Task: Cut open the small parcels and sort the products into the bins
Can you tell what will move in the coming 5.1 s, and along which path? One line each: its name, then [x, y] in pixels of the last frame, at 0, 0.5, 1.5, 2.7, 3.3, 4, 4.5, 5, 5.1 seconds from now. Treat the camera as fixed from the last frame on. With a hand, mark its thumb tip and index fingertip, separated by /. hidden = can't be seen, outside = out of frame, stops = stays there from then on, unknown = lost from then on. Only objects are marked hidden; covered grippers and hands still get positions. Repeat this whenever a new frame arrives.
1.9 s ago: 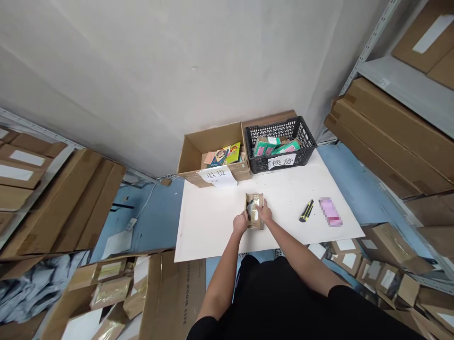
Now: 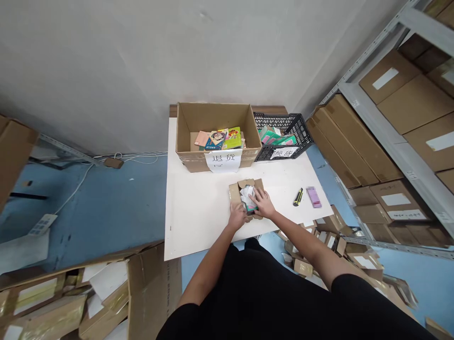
small brown cardboard parcel with white padding: [246, 198] [246, 193] [247, 194] [215, 196] [215, 195] [217, 199] stops
green and pink product box: [249, 207] [249, 207] [246, 198] [251, 195] [251, 193] [264, 194] [264, 197] stops
left hand: [248, 219]/[248, 219] [247, 214]/[247, 214] [246, 214]/[247, 216] [214, 213]/[216, 215] [224, 205]/[229, 199] [260, 186]/[258, 186] [261, 199]/[258, 189] [264, 209]/[260, 191] [262, 207]/[259, 193]
right hand: [256, 210]/[248, 195] [258, 198]/[255, 184] [244, 207]/[246, 191] [252, 209]/[253, 197] [251, 201]/[253, 188] [265, 199]/[263, 192] [267, 191]/[264, 187] [263, 198]/[263, 198] [261, 203]/[262, 199]

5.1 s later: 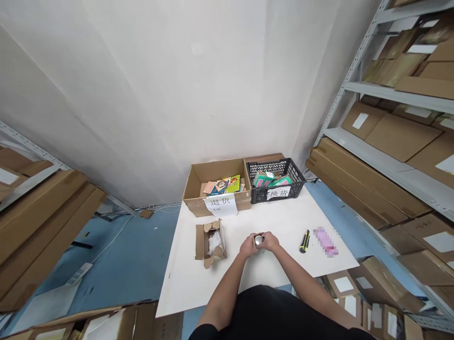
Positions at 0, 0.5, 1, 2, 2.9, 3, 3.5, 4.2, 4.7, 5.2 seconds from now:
white bottle with silver cap: [258, 241] [261, 227] [257, 216] [251, 201] [255, 204] [255, 206] [257, 225] [259, 236] hidden hidden
left hand: [260, 251]/[258, 234] [261, 249]/[256, 235] [263, 221]/[252, 199] [254, 200]/[234, 179] [257, 199]/[240, 180] [258, 198]/[241, 180] [259, 216]/[253, 206] [253, 234]/[251, 231] [257, 245]/[258, 236] [257, 247]/[258, 238]
right hand: [259, 246]/[260, 241] [260, 225]/[264, 219] [256, 204]/[262, 200] [249, 219]/[261, 192] [252, 220]/[268, 196] [252, 221]/[269, 197] [265, 237]/[268, 222] [265, 235]/[265, 240] [263, 244]/[266, 239] [263, 246]/[266, 240]

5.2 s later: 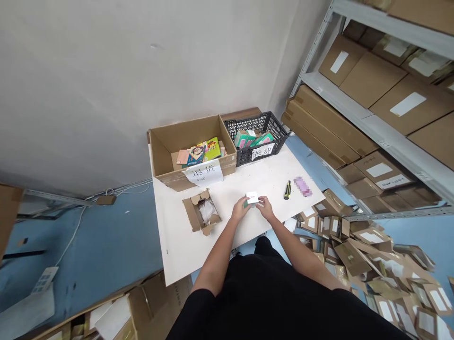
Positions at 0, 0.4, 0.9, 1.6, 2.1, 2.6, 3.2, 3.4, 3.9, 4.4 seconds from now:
small brown cardboard parcel with white padding: [204, 212] [204, 212] [204, 212] [204, 212] [209, 214] [273, 196] hidden hidden hidden hidden
green and pink product box: [252, 199] [254, 184] [245, 131] [243, 138] stops
left hand: [250, 207]/[250, 199] [255, 187]/[249, 181] [249, 133]/[242, 125] [219, 184]/[214, 176] [215, 233]/[214, 229] [270, 215]/[273, 214] [391, 252]/[405, 251] [366, 240]/[377, 237] [275, 233]/[276, 220] outside
right hand: [256, 205]/[257, 199] [257, 186]/[258, 183] [254, 130]/[252, 126] [234, 175]/[231, 166] [220, 226]/[215, 220] [283, 214]/[280, 211] [405, 270]/[412, 263] [391, 250]/[399, 243] [288, 215]/[286, 203] outside

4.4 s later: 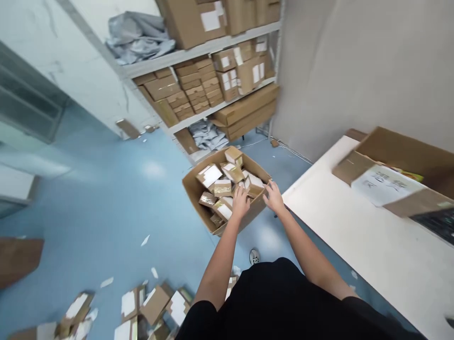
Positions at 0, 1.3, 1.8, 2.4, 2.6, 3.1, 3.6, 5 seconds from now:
small taped parcel with white label: hidden [220, 184] [261, 168] [359, 226] [361, 224] [373, 223] [382, 231] [392, 235]
black and yellow utility knife: outside outside outside outside outside outside hidden [443, 271]
left hand: [248, 200]/[250, 190] [222, 195]/[220, 186] [254, 186]/[259, 174] [343, 234]/[347, 218] [351, 238]/[354, 223] [360, 224]/[374, 217] [372, 238]/[379, 216] [393, 251]/[389, 228]
right hand: [265, 195]/[262, 185] [228, 193]/[221, 184] [265, 187]/[261, 172] [353, 242]/[357, 226] [356, 244]/[360, 229] [426, 279]/[435, 278] unknown

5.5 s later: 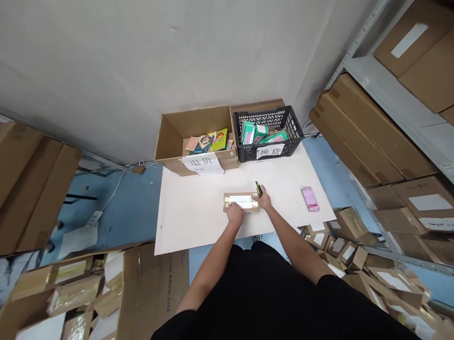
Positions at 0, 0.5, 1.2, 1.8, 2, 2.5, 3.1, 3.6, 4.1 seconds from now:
small taped parcel with white label: [241, 202] [241, 202] [241, 202] [250, 204] [249, 204] [249, 201] [249, 199] [254, 200] [253, 204]
black and yellow utility knife: [260, 191] [267, 207] [272, 215] [265, 186] [267, 203] [278, 204] [273, 209] [269, 211] [267, 202]
left hand: [246, 210]/[237, 201] [250, 211]/[248, 194] [252, 209]/[248, 193] [243, 217]/[250, 201] [247, 219]/[256, 201] [259, 211]/[251, 197] [255, 210]/[251, 197] [248, 201]/[244, 191] [259, 220]/[258, 207]
right hand: [254, 195]/[261, 187] [263, 202]/[265, 205] [265, 208]/[268, 213] [257, 190]/[263, 189] [261, 205]/[267, 202] [275, 197]/[275, 200] [267, 202]/[272, 207] [262, 205]/[268, 206] [266, 193]/[265, 197]

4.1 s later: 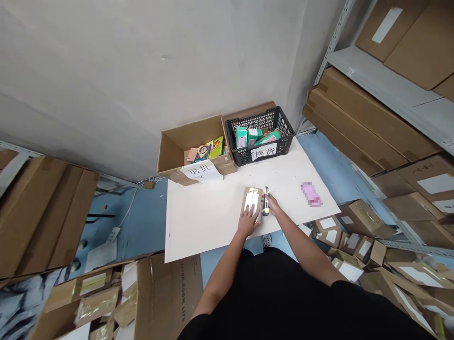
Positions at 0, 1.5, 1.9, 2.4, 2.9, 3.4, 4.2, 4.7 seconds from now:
small taped parcel with white label: [252, 205] [210, 214] [209, 215] [210, 215] [215, 213] [230, 207] stops
black and yellow utility knife: [266, 201] [209, 204] [206, 204] [207, 208] [225, 229] [243, 207] [257, 207] [263, 213]
left hand: [259, 219]/[258, 207] [208, 227]/[207, 208] [209, 226]/[207, 207] [209, 226]/[207, 208] [215, 223]/[210, 208] [237, 218]/[229, 208] [237, 212]/[236, 201] [237, 212]/[236, 201]
right hand: [264, 193]/[263, 196] [208, 206]/[209, 200] [205, 206]/[205, 200] [206, 213]/[206, 205] [225, 236]/[223, 229] [238, 204]/[249, 195] [248, 200]/[251, 203] [253, 206]/[256, 209]

